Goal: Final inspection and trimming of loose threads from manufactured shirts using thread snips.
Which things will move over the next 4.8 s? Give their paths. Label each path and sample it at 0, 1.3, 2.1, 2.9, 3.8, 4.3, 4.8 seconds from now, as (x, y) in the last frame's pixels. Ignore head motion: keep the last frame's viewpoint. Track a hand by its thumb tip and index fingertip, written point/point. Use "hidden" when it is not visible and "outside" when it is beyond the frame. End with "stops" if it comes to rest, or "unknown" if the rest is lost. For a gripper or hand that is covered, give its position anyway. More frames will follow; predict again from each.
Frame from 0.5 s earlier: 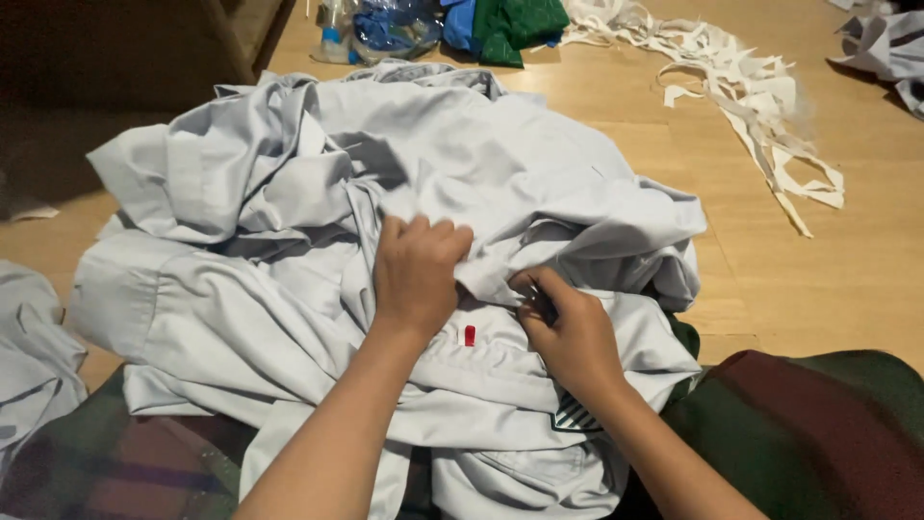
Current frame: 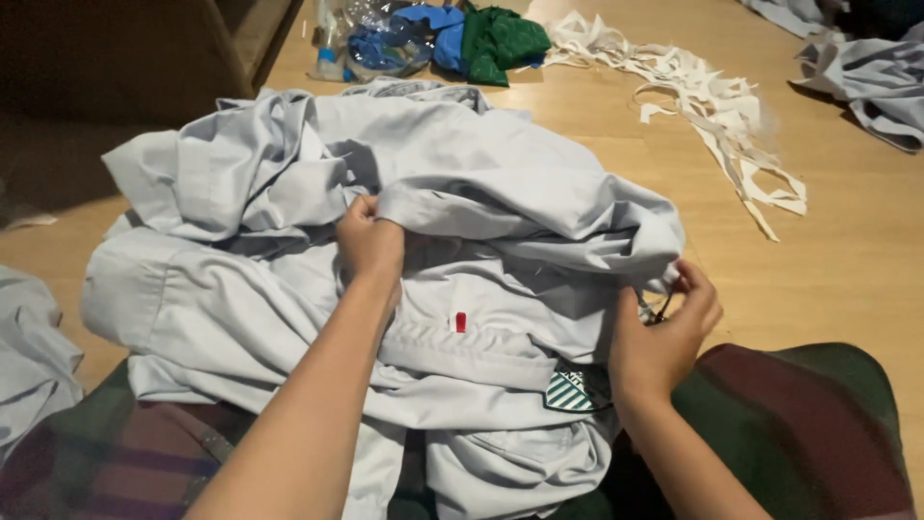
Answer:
light grey shirt: (513, 188) (543, 215) (536, 214) (514, 209) (523, 217) (517, 220) (537, 195)
black thread snips: (654, 308) (512, 364) (594, 316) (641, 301) (571, 343) (607, 317) (537, 322)
left hand: (399, 200)/(395, 205) (475, 163)/(483, 178) (531, 229)/(513, 249) (426, 187)/(426, 223) (555, 284)/(546, 272) (427, 237)/(443, 227) (581, 215)/(563, 171)
right hand: (625, 292)/(681, 263) (512, 389)/(494, 327) (583, 273)/(597, 275) (601, 303)/(618, 318) (536, 335)/(535, 322) (590, 298)/(608, 300) (519, 328)/(530, 319)

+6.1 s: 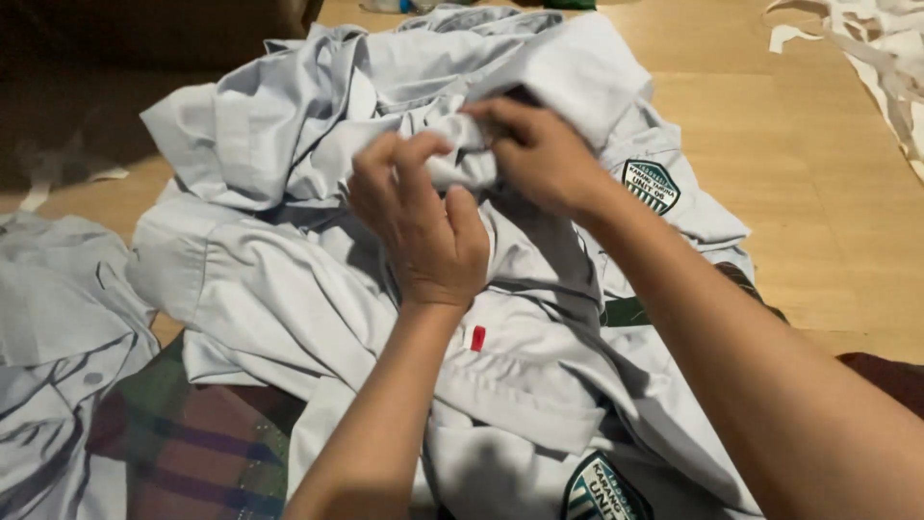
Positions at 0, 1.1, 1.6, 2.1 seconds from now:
light grey shirt: (534, 123) (510, 143) (560, 123) (597, 98)
black thread snips: hidden hidden (691, 262) (782, 233)
left hand: (463, 198)/(451, 147) (367, 164)/(375, 136) (612, 252)/(626, 160) (631, 109)/(633, 121)
right hand: (510, 152)/(465, 116) (660, 176)/(658, 204) (735, 140)/(716, 229) (721, 175)/(751, 206)

